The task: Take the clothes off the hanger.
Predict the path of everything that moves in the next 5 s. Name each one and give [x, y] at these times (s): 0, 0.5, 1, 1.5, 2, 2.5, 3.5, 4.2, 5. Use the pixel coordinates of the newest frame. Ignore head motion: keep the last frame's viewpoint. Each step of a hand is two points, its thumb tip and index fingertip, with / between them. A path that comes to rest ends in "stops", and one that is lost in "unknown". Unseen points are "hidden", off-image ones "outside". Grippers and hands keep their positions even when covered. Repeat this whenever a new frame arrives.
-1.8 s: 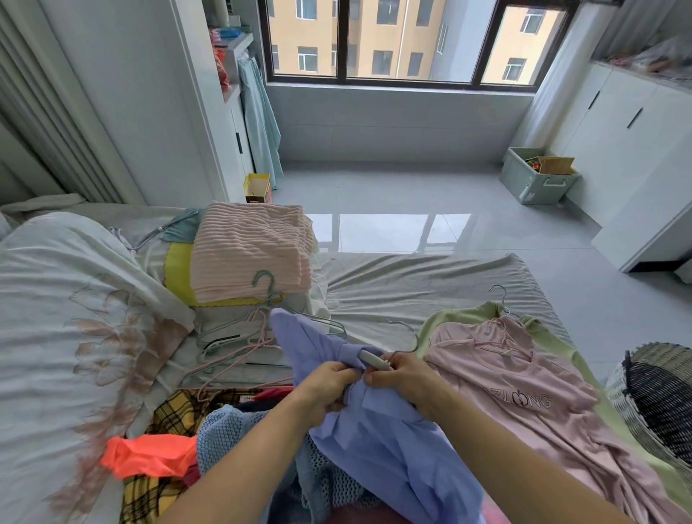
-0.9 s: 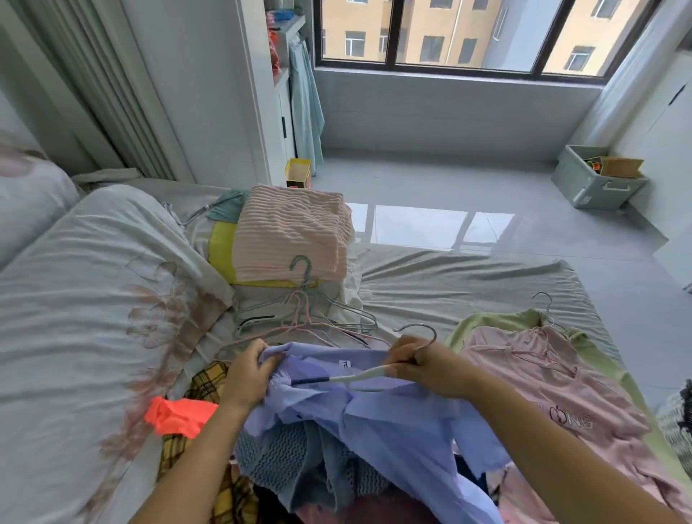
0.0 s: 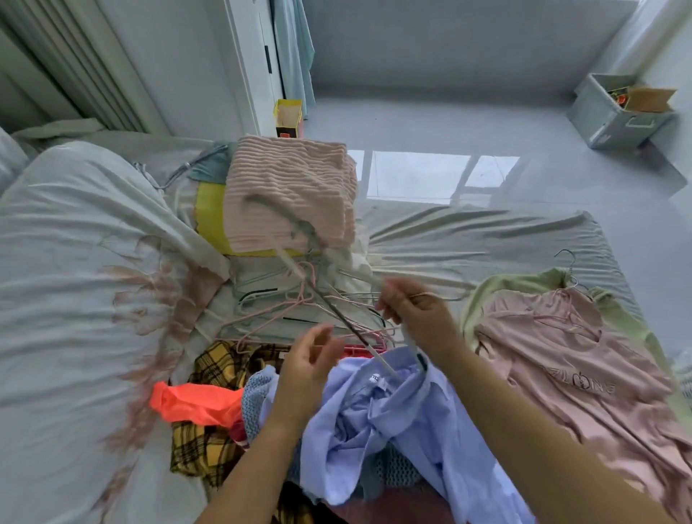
white hanger with dark grips: [351, 286] [291, 316] [257, 325] stops
pink lettered sweatshirt: [584, 394] [584, 394] [584, 394] [584, 394] [591, 406] [672, 401] [558, 515] [469, 419] [493, 458]
thin pink hanger: [568, 316] [568, 316] [568, 316] [568, 316] [579, 328] [611, 329] [449, 269] [498, 350] [547, 384]
left hand: [337, 327]/[339, 328] [279, 278]/[288, 282] [349, 309]/[353, 311] [410, 363]/[416, 364] [418, 377]/[420, 380] [549, 339]/[502, 313] [402, 315]/[387, 275] [319, 321]/[333, 320] [326, 318]/[347, 325]
right hand: [376, 290]/[368, 293] [363, 304]/[366, 292] [456, 380]/[460, 369] [562, 361]/[569, 346] [585, 343]/[592, 347] [623, 333]/[633, 335] [465, 285]/[448, 292] [494, 347]/[498, 373] [562, 399]/[544, 405]

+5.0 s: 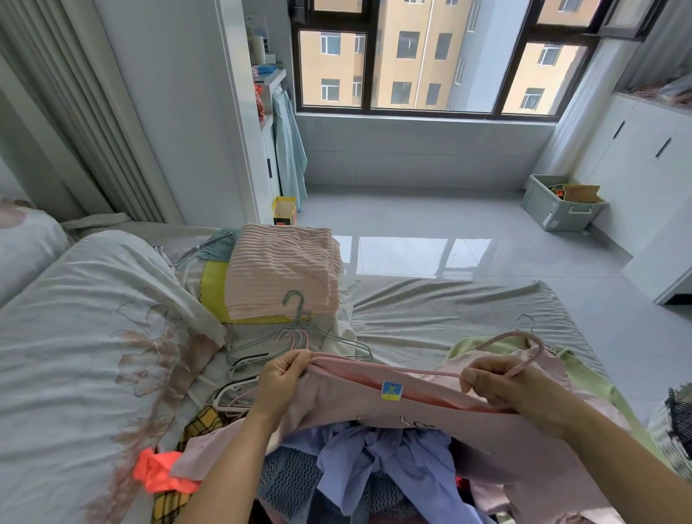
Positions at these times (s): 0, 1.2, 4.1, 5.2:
pink lettered sweatshirt: [416, 416] [337, 471] [277, 432] [277, 432]
thin pink hanger: [460, 375] [426, 307] [292, 359] [292, 359]
pale pink hooded top: [568, 389] [568, 389] [556, 354] [379, 363]
white hanger with dark grips: hidden hidden [494, 418] [413, 389]
light green hoodie: [578, 373] [578, 373] [578, 373] [470, 407]
gray-green wire hanger: [530, 325] hidden hidden [436, 347]
left hand: [308, 351]/[324, 353] [263, 515]/outside [481, 401]/[469, 408] [324, 392]/[337, 390]
right hand: [459, 375]/[463, 394] [429, 283]/[420, 293] [501, 442]/[491, 427] [430, 381]/[437, 393]

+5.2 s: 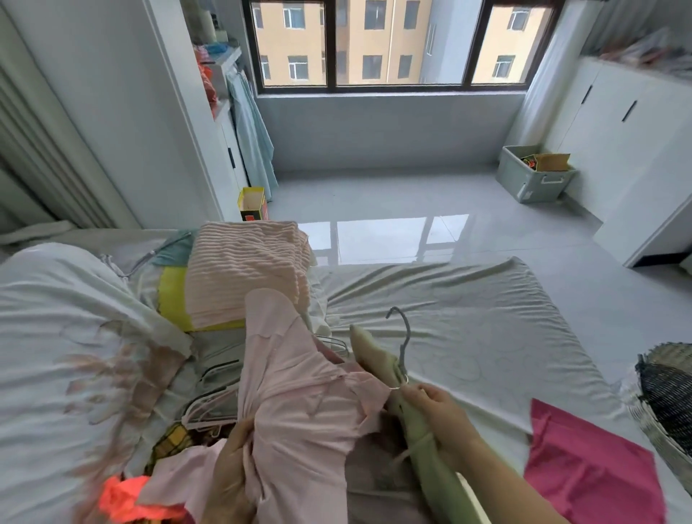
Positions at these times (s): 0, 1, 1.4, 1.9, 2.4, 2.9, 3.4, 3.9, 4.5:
pale pink hooded top: [303, 411] [362, 470] [355, 472] [347, 485] [340, 498] [365, 497] [373, 500] [382, 474] [371, 486]
white hanger with dark grips: [384, 389] [390, 369] [395, 382] [377, 423] [362, 443] [385, 413] [395, 398] [388, 421] [377, 455]
light green hoodie: [422, 438] [443, 474] outside stops
gray-green wire hanger: [403, 346] [445, 361] [452, 391] stops
left hand: [269, 423]/[291, 412] [391, 385]/[388, 380] [384, 372]/[385, 366] [354, 411]/[356, 415] [346, 400]/[341, 396] [375, 435]/[375, 429] [381, 433]/[370, 440] [343, 471]/[326, 444] [224, 355]/[229, 356]
right hand: [393, 389]/[401, 402] [436, 412]/[435, 400] [377, 400]/[376, 410] [378, 427]/[373, 444] [348, 465]/[355, 450] [372, 411]/[367, 422] [384, 389]/[384, 404] [390, 374]/[385, 391] [429, 418]/[419, 432]

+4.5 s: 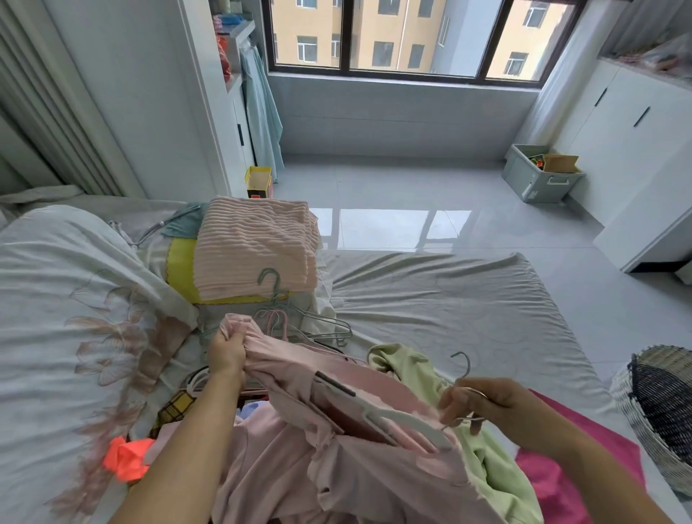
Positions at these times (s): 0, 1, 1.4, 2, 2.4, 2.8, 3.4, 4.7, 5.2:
pale pink hooded top: [373, 459] [350, 447] stops
white hanger with dark grips: [400, 419] [341, 319] [270, 339] [270, 357] stops
light green hoodie: [481, 454] [481, 454] [481, 454] [481, 454] [506, 339] [662, 297] [475, 450] [428, 430] [428, 430]
gray-green wire hanger: [465, 365] [465, 365] [465, 365] [464, 369] [463, 338] [487, 320] [552, 349] [393, 297] [240, 343]
left hand: [240, 324]/[244, 326] [363, 385]/[347, 359] [262, 313]/[269, 312] [348, 372]/[353, 381] [352, 365]/[355, 370] [415, 301]/[423, 315] [336, 393]/[303, 380] [407, 350]/[400, 335] [241, 314]/[247, 316]
right hand: [454, 387]/[437, 402] [378, 311]/[364, 327] [390, 355]/[385, 363] [449, 377]/[457, 374] [470, 321]/[459, 333] [500, 261]/[489, 303] [559, 333]/[558, 356] [470, 233]/[458, 280] [383, 415]/[387, 419]

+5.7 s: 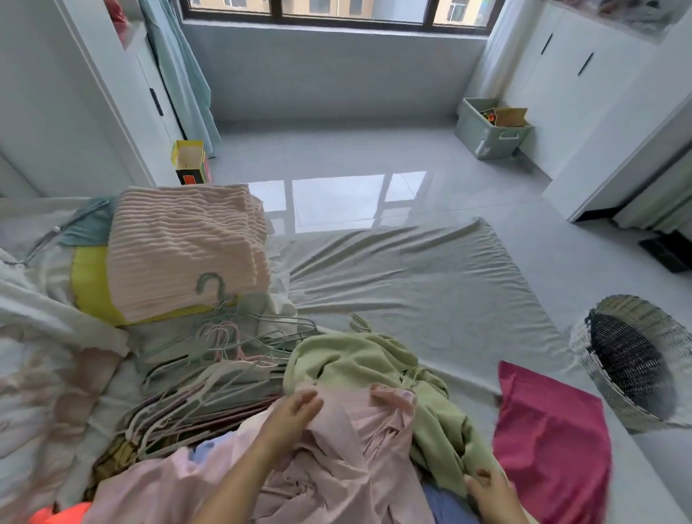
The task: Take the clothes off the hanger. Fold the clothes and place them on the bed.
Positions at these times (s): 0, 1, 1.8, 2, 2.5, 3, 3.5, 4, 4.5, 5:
light green hoodie: [416, 400] [477, 422] [585, 363] [668, 340] outside outside [627, 427] [639, 375] [669, 359] [685, 343]
left hand: [332, 399]/[322, 402] [472, 433]/[474, 429] [358, 387]/[359, 394] [432, 321]/[428, 323] [555, 419]/[550, 420] outside/[654, 262] [529, 387]/[533, 390] [579, 303]/[565, 308] [605, 257]/[614, 261] outside
right hand: [462, 469]/[476, 462] [531, 423]/[531, 451] outside/[664, 285] outside outside outside outside outside outside outside

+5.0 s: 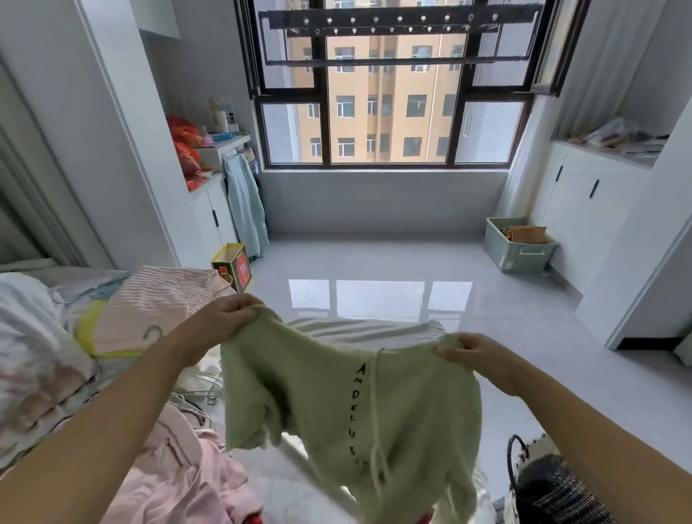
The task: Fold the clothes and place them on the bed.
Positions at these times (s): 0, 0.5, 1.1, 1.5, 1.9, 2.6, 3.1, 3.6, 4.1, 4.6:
light green hoodie: [357, 411] [344, 413] [329, 384] [322, 393] [367, 390] [351, 364] [354, 278] [359, 416] [356, 421] [359, 416]
left hand: [269, 313]/[270, 314] [226, 296]/[230, 299] [221, 289]/[230, 294] [235, 296]/[232, 300] [267, 305]/[272, 316] [274, 275]/[267, 274] [284, 275]/[278, 286] [288, 491]/[283, 490] [328, 396]/[319, 398] [316, 421]/[316, 417]
right hand: [431, 348]/[430, 353] [442, 341]/[449, 353] [420, 347]/[433, 361] [435, 312]/[446, 328] [460, 321]/[474, 319] [441, 270]/[446, 280] [429, 277]/[448, 292] [427, 495]/[435, 496] [382, 397]/[389, 396] [399, 427]/[399, 421]

